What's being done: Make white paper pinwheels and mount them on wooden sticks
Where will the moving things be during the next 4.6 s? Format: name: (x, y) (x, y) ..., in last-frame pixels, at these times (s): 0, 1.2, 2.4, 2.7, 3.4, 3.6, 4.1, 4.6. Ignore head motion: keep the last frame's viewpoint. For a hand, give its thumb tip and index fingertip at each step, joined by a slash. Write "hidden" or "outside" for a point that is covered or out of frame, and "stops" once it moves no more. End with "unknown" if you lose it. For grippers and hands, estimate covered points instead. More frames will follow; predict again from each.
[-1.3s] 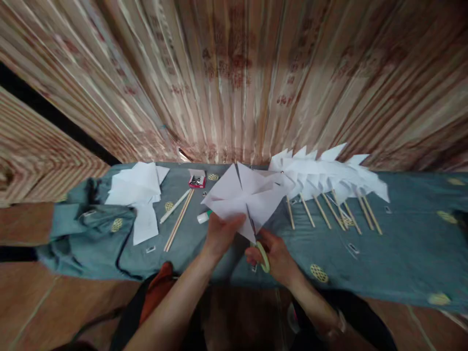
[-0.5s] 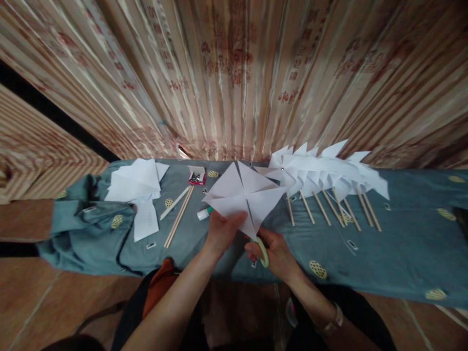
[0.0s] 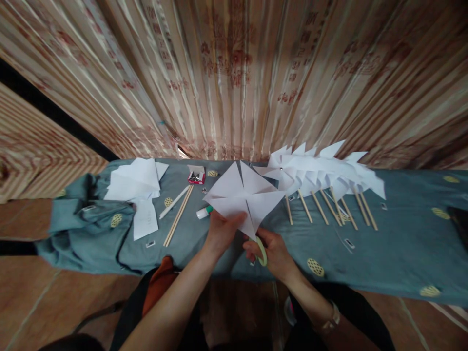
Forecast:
white paper pinwheel sheet: (244, 194) (249, 219) stops
green-handled scissors: (257, 238) (309, 229) (314, 236) stops
green and white glue stick: (209, 209) (209, 209) (247, 239) (271, 233) (275, 213) (277, 207) (267, 205) (261, 206)
white glue stick cap: (200, 214) (200, 214) (226, 252) (232, 248) (209, 209) stops
left hand: (248, 213)/(242, 211) (235, 249)/(231, 222) (236, 256)/(237, 240) (241, 253)/(241, 236) (211, 209)/(211, 193) (226, 220)/(236, 211) (257, 253)/(255, 228) (256, 253)/(255, 228)
right hand: (241, 244)/(246, 245) (319, 243)/(321, 231) (249, 262)/(245, 240) (269, 235)/(266, 231) (279, 210)/(275, 208) (276, 207)/(272, 205) (256, 211)/(260, 205) (251, 213)/(258, 208)

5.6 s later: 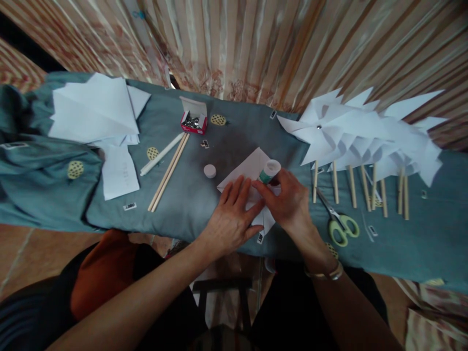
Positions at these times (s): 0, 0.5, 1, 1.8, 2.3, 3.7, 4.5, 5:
green and white glue stick: (268, 174) (264, 179) (272, 183) (279, 187) (281, 181) (273, 183) (310, 169) (309, 170)
right hand: (256, 180)/(264, 183) (255, 185)/(261, 183) (261, 191)/(266, 183) (267, 194)/(269, 184) (268, 189)/(271, 180) (261, 193)/(264, 184) (294, 172)/(297, 165) (306, 170)/(303, 170)

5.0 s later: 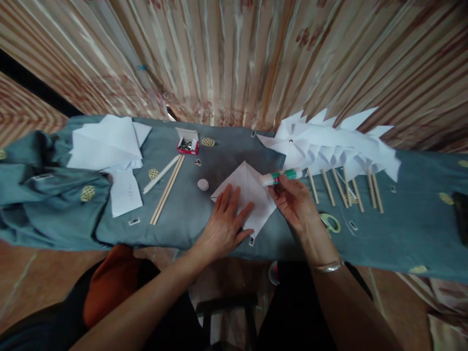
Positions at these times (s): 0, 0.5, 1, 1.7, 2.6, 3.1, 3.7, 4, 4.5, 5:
green and white glue stick: (282, 176) (275, 180) (265, 184) (255, 189) (219, 182) (199, 184) stops
white glue stick cap: (203, 184) (209, 183) (218, 182) (226, 188) (199, 191) (183, 191) stops
left hand: (252, 232)/(252, 206) (212, 191)/(218, 174) (223, 190)/(219, 176) (232, 197)/(227, 183) (213, 194)/(210, 183) (226, 220)/(233, 203) (240, 223)/(245, 221) (243, 228)/(248, 220) (244, 226)/(252, 221) (243, 222)/(251, 219)
right hand: (280, 177)/(279, 177) (281, 176)/(281, 178) (273, 188)/(271, 184) (264, 192)/(261, 186) (259, 193)/(257, 183) (267, 221)/(255, 213) (261, 227)/(256, 212) (256, 220)/(256, 222) (254, 216)/(256, 216) (255, 215)/(255, 216)

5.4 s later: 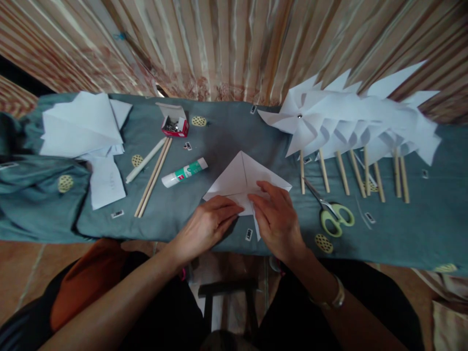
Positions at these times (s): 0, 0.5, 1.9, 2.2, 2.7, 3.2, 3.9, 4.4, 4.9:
white paper pinwheel sheet: (246, 189) (246, 190) (241, 198) (239, 195) (257, 219) (251, 216) (248, 212) stops
left hand: (237, 215)/(246, 211) (237, 216)/(246, 212) (232, 225)/(241, 215) (243, 231)/(245, 224) (250, 255)/(251, 250) (239, 251)/(243, 249) (243, 251)/(255, 240) (243, 248)/(252, 239) (244, 247)/(252, 238)
right hand: (259, 205)/(247, 198) (258, 206)/(243, 197) (277, 207)/(263, 194) (276, 210)/(260, 201) (297, 245)/(278, 222) (273, 245)/(264, 246) (257, 219)/(255, 221) stops

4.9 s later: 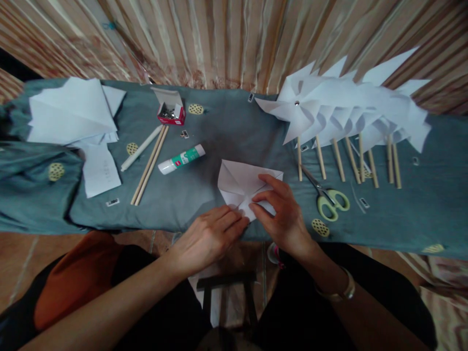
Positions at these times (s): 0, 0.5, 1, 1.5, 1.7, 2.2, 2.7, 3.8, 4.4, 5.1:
left hand: (243, 230)/(251, 222) (243, 231)/(251, 224) (243, 232)/(250, 226) (243, 232)/(250, 226) (244, 233)/(249, 225) (246, 230)/(250, 225) (229, 209)/(235, 203) (241, 235)/(241, 233) (246, 240)/(263, 230) (246, 240)/(256, 231)
right hand: (254, 204)/(254, 204) (254, 204)/(250, 204) (254, 205)/(246, 201) (255, 205)/(243, 200) (254, 209)/(240, 203) (252, 213)/(237, 202) (280, 185)/(275, 169) (287, 229)/(270, 216) (261, 213)/(257, 214) (257, 204)/(254, 207)

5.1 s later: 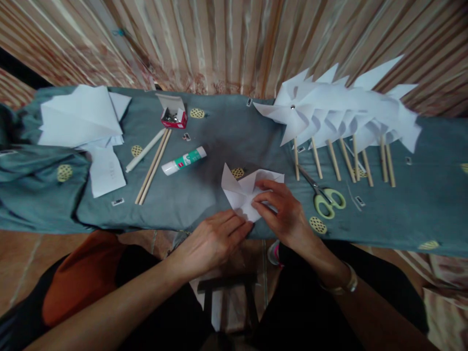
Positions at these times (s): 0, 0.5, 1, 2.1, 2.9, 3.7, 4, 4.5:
left hand: (245, 236)/(255, 228) (246, 235)/(253, 227) (245, 236)/(254, 228) (247, 233)/(252, 229) (244, 225)/(247, 222) (254, 227)/(261, 219) (250, 232)/(257, 225) (246, 239)/(252, 232)
right hand: (257, 202)/(254, 206) (256, 202)/(253, 204) (255, 203)/(254, 203) (262, 208)/(243, 199) (282, 192)/(276, 172) (301, 196)/(286, 184) (302, 212)/(286, 197) (278, 212)/(273, 211)

